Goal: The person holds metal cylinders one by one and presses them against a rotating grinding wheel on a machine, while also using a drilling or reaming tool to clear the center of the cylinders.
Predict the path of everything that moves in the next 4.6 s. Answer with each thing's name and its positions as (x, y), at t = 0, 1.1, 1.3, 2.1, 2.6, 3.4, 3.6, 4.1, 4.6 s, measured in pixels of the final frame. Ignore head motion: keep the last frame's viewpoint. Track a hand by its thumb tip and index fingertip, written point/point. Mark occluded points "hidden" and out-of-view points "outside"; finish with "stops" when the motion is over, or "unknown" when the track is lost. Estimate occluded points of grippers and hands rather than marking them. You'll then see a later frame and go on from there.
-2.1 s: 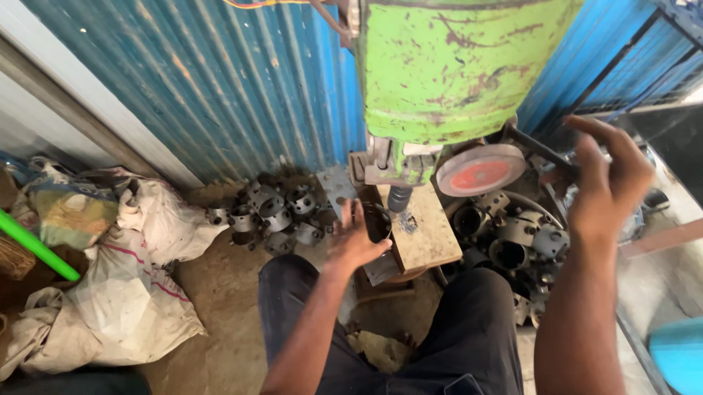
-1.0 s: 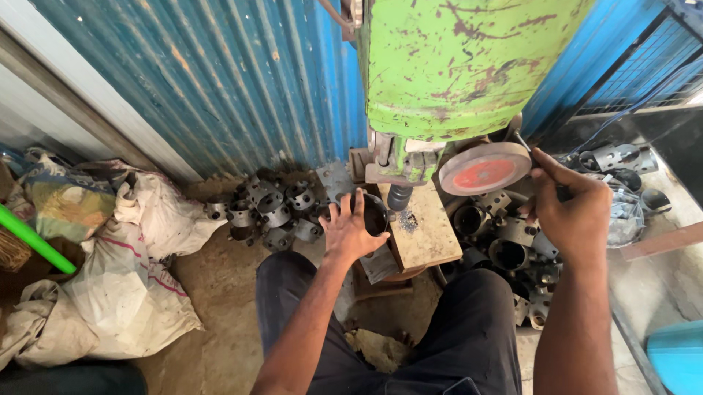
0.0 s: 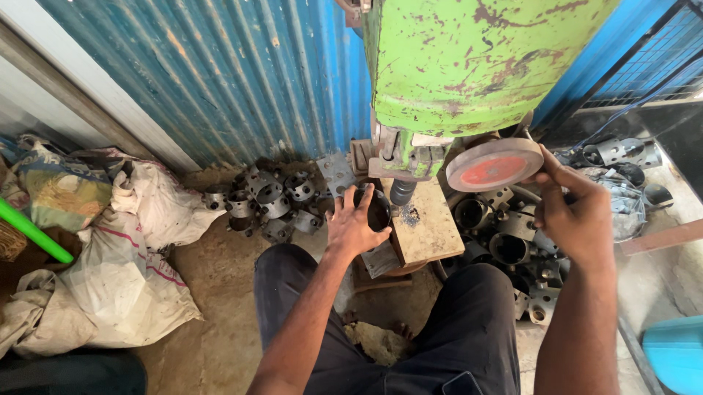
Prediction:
drill press feed lever with black knobs: (532, 138) (589, 68) (589, 66) (594, 67) (596, 66) (596, 62) (595, 70) (596, 72) (588, 75)
left hand: (387, 235)/(369, 185) (378, 218)/(368, 182) (374, 235)/(368, 183) (377, 240)/(358, 186) (376, 237)/(357, 186) stops
right hand: (541, 178)/(535, 153) (521, 169)/(507, 174) (520, 168)/(507, 174) (520, 169)/(507, 175) (520, 168)/(507, 174) (523, 167)/(509, 178) (522, 170)/(509, 177) (521, 169)/(508, 179) (519, 167)/(508, 172)

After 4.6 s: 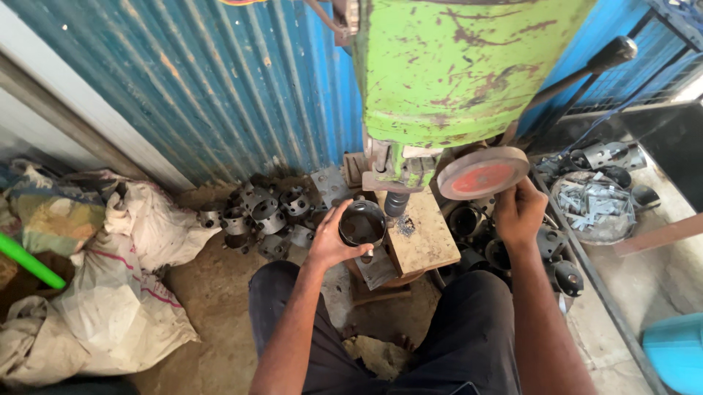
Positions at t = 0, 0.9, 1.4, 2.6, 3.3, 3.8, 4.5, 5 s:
drill press feed lever with black knobs: (567, 83) (569, 84) (530, 161) (533, 151) (523, 154) (518, 150) (568, 69) (577, 74)
right hand: (508, 176)/(497, 181) (509, 174)/(495, 181) (560, 173)/(556, 156) (563, 144)/(553, 146) (529, 182)/(521, 157) (532, 179)/(526, 157) (516, 171)/(497, 183) (514, 176)/(499, 190)

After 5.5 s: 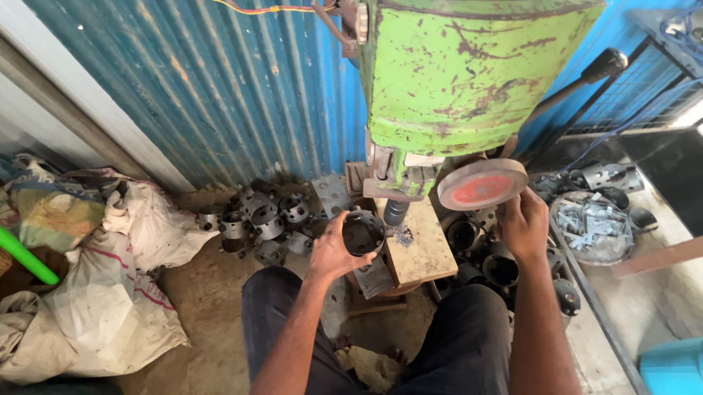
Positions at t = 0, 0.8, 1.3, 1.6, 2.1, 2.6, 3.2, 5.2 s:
dark perforated metal cylinder: (362, 234) (364, 235) (364, 234) (365, 234) (365, 233) (365, 233) (366, 233) (229, 191)
drill press feed lever with black knobs: (562, 94) (560, 89) (562, 97) (560, 99) (559, 99) (561, 100) (561, 102) (555, 148)
left hand: (371, 256)/(344, 210) (372, 258)/(345, 210) (371, 257)/(344, 210) (372, 257)/(344, 210) (373, 258)/(345, 209) (373, 257)/(345, 209) (372, 257)/(344, 210) (343, 268)/(343, 269)
right hand: (512, 184)/(499, 203) (517, 183)/(499, 199) (511, 185)/(497, 201) (493, 197)/(495, 191) (498, 194)/(495, 193) (498, 194)/(494, 194) (495, 194)/(491, 192) (607, 144)/(576, 148)

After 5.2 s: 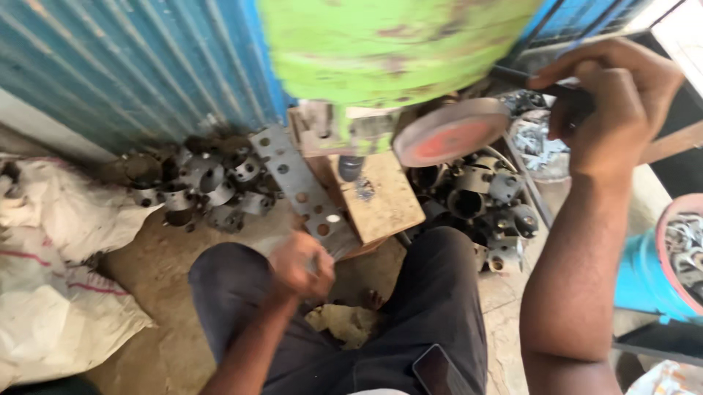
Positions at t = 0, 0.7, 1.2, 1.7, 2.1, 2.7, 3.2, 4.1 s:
grey perforated metal cylinder: hidden hidden hidden (444, 269) (306, 237) (320, 213) stops
drill press feed lever with black knobs: (533, 83) (606, 87) (600, 86) (522, 77) (527, 63) (524, 66) (519, 57) (547, 54)
left hand: (308, 245)/(309, 246) (505, 264)/(507, 241) (519, 258)/(518, 227) (429, 296)/(414, 261) (265, 250)/(288, 235) (296, 218)/(271, 200) (268, 197)/(259, 168) (295, 228)/(291, 219)
right hand: (596, 73)/(558, 81) (623, 67)/(596, 78) (635, 47)/(596, 74) (596, 24)/(553, 52) (606, 24)/(566, 52) (604, 33)/(565, 60) (598, 26)/(569, 56) (569, 33)/(550, 54)

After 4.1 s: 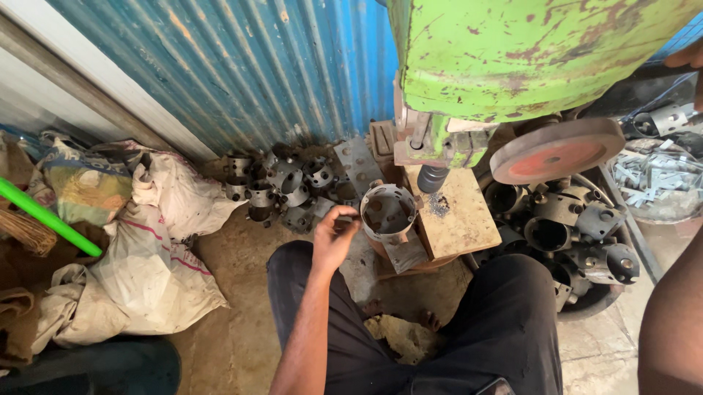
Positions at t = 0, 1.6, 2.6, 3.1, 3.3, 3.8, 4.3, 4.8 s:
grey perforated metal cylinder: (389, 213) (220, 196) hidden hidden hidden (236, 182) stops
perforated metal cylinder: (558, 294) hidden (552, 272) (542, 278) (586, 281) (402, 263) (386, 203) (394, 199)
drill press feed lever with black knobs: (657, 71) hidden (699, 71) (684, 67) (623, 44) (652, 38) (633, 60) (623, 89)
left hand: (358, 222)/(356, 213) (203, 188)/(186, 198) (579, 309)/(603, 279) (571, 301)/(573, 278) (608, 289)/(601, 259) (416, 260)/(411, 243) (412, 227)/(395, 200) (412, 220)/(395, 168)
right hand: (687, 51)/(660, 72) (701, 43)/(674, 66) outside outside outside/(659, 19) outside outside/(698, 38) outside/(672, 109)

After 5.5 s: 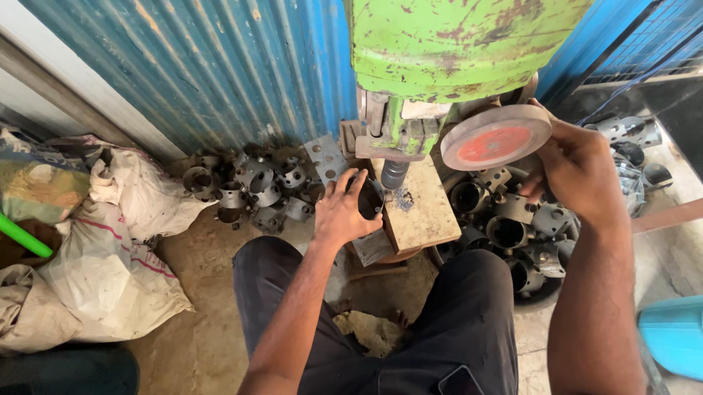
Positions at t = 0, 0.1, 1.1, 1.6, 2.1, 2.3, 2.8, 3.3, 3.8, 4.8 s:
drill press feed lever with black knobs: (538, 108) (538, 107) (542, 101) (598, 16) (597, 18) (598, 21) (600, 24) (596, 27) (598, 29) (601, 32)
right hand: (536, 142)/(519, 130) (538, 138)/(519, 127) (549, 134)/(531, 142) (521, 141)/(509, 155) stops

